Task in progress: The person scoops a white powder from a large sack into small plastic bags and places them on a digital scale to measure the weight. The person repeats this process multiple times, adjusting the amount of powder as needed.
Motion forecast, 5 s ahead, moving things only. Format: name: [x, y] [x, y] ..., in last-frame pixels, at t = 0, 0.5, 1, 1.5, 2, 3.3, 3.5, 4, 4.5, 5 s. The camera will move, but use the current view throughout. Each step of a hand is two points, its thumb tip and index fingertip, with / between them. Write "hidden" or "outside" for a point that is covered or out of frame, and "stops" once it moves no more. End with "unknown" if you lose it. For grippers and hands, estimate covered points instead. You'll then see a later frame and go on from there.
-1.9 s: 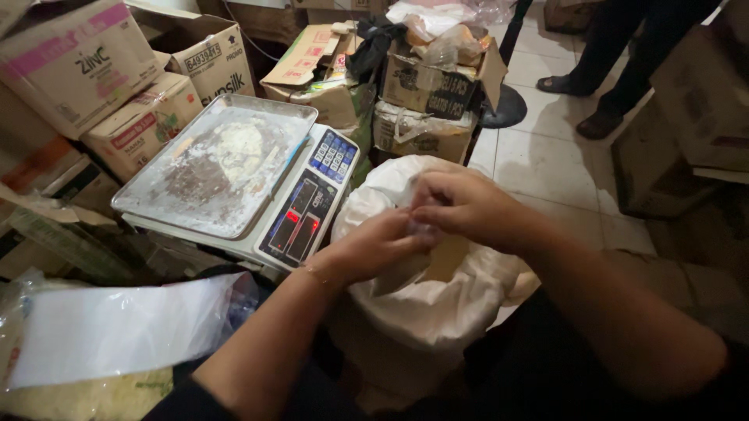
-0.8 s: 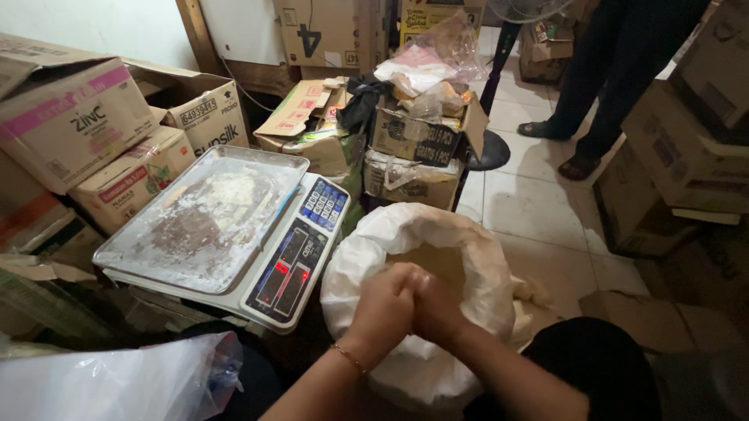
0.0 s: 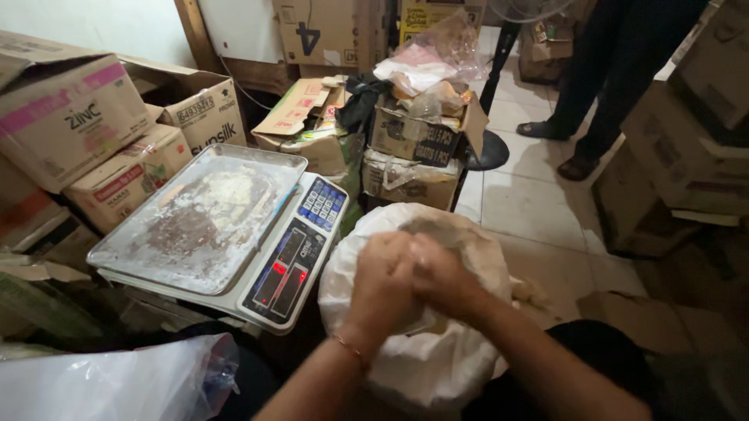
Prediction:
small plastic bag of powder: [415, 316] [397, 306] [403, 317] [393, 311] [388, 308] [398, 301] [408, 315] [393, 339] [402, 358] [406, 361]
left hand: [411, 253]/[410, 253] [422, 283]/[425, 271] [422, 288]/[428, 294] [408, 270]/[418, 287] [396, 279]/[388, 279] [390, 241]/[395, 239] [394, 269]/[393, 266] [388, 299]/[389, 295] [400, 313]/[399, 313] [409, 320]/[400, 304]
right hand: [403, 276]/[401, 266] [396, 256]/[390, 268] [400, 262]/[393, 276] [434, 254]/[412, 247] [427, 268]/[435, 289] [414, 248]/[414, 242] [409, 261]/[406, 269] [396, 302]/[398, 290] [409, 318]/[409, 310] [415, 326]/[413, 321]

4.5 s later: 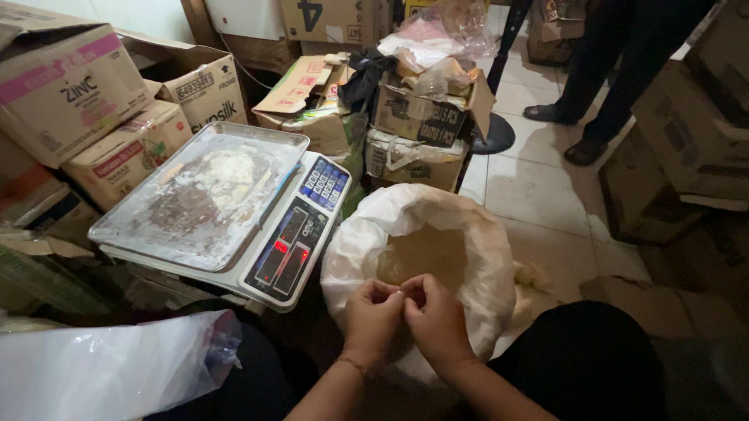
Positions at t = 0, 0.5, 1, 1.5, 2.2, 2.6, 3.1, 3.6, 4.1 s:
small plastic bag of powder: [401, 337] [405, 340] [407, 318] [394, 319] [402, 317] [395, 311] [396, 320] [407, 336] [409, 328]
left hand: [400, 293]/[398, 293] [408, 300]/[399, 284] [402, 284]/[396, 269] [391, 282]/[400, 274] [392, 280]/[401, 288] [395, 281]/[402, 289] [401, 280]/[404, 286] [419, 284]/[410, 279] [420, 283]/[412, 278]
right hand: [409, 297]/[409, 289] [414, 306]/[413, 301] [414, 286]/[416, 279] [401, 290]/[406, 280] [401, 280]/[408, 275] [399, 276]/[413, 272] [407, 270]/[408, 281] [418, 270]/[416, 278] [429, 263]/[426, 275]

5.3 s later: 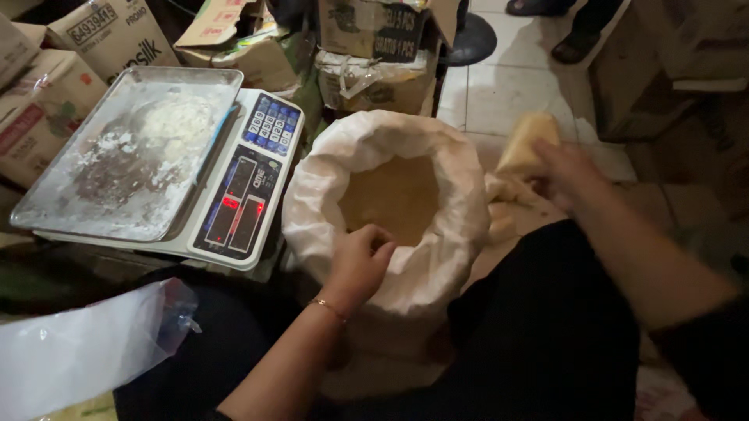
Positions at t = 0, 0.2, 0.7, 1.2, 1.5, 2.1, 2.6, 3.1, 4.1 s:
small plastic bag of powder: [527, 145] [526, 166] [504, 186] hidden hidden hidden hidden hidden hidden
small clear plastic bag: hidden hidden hidden hidden hidden hidden hidden [126, 328] [237, 288]
left hand: [393, 243]/[388, 242] [381, 246]/[378, 244] [373, 249]/[372, 243] [348, 276]/[347, 263] [347, 287]/[340, 271] [347, 294]/[345, 279] [329, 308]/[328, 295] [134, 357]/[108, 324] [249, 258]/[210, 173]
right hand: [535, 143]/[532, 151] [530, 163]/[530, 170] [520, 176]/[525, 173] [326, 220]/[322, 221] [159, 332]/[120, 339] [150, 309]/[147, 300] [150, 311]/[177, 307] [137, 293]/[162, 294] [243, 226]/[249, 221]

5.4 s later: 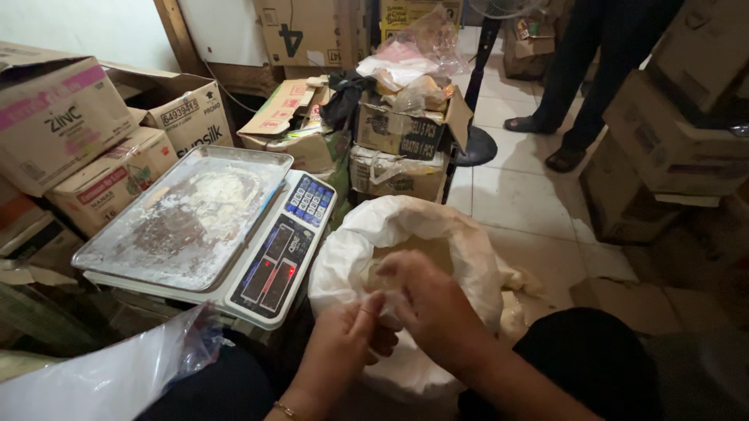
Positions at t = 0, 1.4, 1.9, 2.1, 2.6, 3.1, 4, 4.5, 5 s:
small clear plastic bag: [392, 313] [376, 362] [371, 345] [367, 343] [360, 340] [359, 338] [362, 276] [411, 283] [414, 274]
clear plastic scoop: hidden hidden hidden hidden hidden [420, 310] [415, 267] [450, 228] [452, 207]
left hand: [378, 298]/[391, 328] [348, 371]/[371, 345] [354, 349]/[364, 328] [349, 344]/[359, 325] [340, 339]/[353, 325] [336, 335]/[351, 321] [335, 256]/[345, 240] [401, 243]/[398, 241] [414, 236]/[414, 236]
right hand: [397, 296]/[388, 277] [414, 292]/[409, 289] [387, 302]/[386, 296] [393, 307]/[391, 300] [422, 294]/[419, 288] [430, 310]/[424, 304] [437, 277]/[427, 257] [478, 244]/[482, 211] [468, 217]/[472, 169]

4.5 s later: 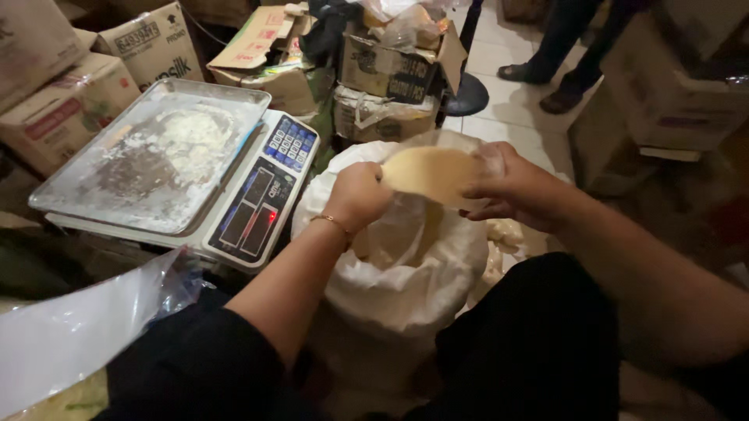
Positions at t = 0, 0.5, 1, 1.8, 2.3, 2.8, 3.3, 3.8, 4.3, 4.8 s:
small clear plastic bag: [394, 228] [398, 218] [394, 214] [353, 229] [360, 225] [369, 214] [381, 216] [385, 230] [385, 227] [378, 221]
clear plastic scoop: [439, 171] [443, 147] [429, 129] hidden hidden [417, 215] [445, 159] [439, 166] [443, 163] [446, 161]
left hand: [385, 185]/[382, 183] [400, 179]/[400, 179] [395, 176]/[398, 163] [336, 242]/[353, 236] [340, 237]/[354, 219] [353, 216]/[361, 199] [373, 191]/[384, 183] [383, 198]/[390, 188] [384, 194]/[390, 189] [370, 195]/[377, 190]
right hand: [468, 188]/[474, 153] [461, 157]/[468, 104] [446, 145]/[456, 70] [398, 262]/[395, 236] [380, 276]/[373, 256] [407, 230]/[421, 205] [483, 184]/[491, 147] [462, 187]/[464, 130] [470, 183]/[475, 134] [472, 179]/[488, 136]

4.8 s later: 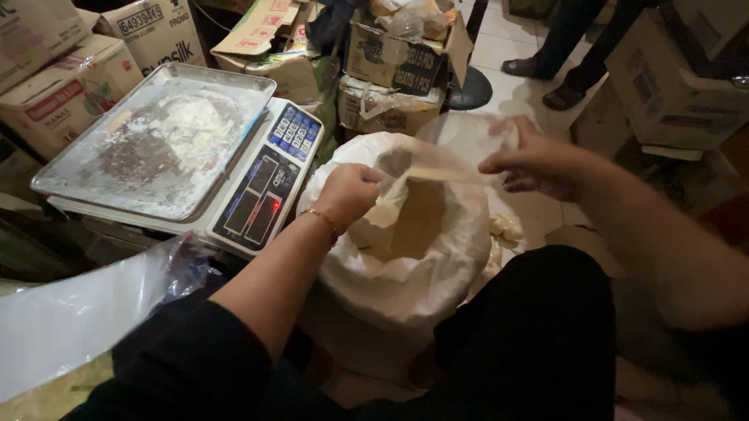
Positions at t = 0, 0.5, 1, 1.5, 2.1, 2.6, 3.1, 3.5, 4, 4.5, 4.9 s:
small clear plastic bag: [383, 213] [385, 211] [390, 220] [418, 190] [385, 191] [418, 185] [395, 202] [386, 203] [383, 215] [396, 198] [410, 168]
clear plastic scoop: [454, 153] [413, 178] hidden hidden hidden hidden hidden hidden hidden hidden hidden
left hand: [375, 186]/[383, 182] [377, 188]/[391, 184] [382, 169]/[383, 166] [385, 201]/[384, 200] [348, 175]/[397, 171] [377, 190]/[392, 203] [356, 186]/[402, 191] [348, 192]/[392, 196] [342, 201]/[379, 206] [360, 203]/[355, 209] [371, 262]/[370, 267]
right hand: [481, 171]/[498, 129] [392, 222]/[392, 196] [386, 207]/[396, 217] [410, 160]/[424, 181] [405, 162]/[419, 174] [407, 136]/[425, 165] [401, 168]/[414, 178] [388, 196]/[398, 206] [387, 192]/[400, 216] [401, 154]/[405, 184] [416, 104]/[430, 133]

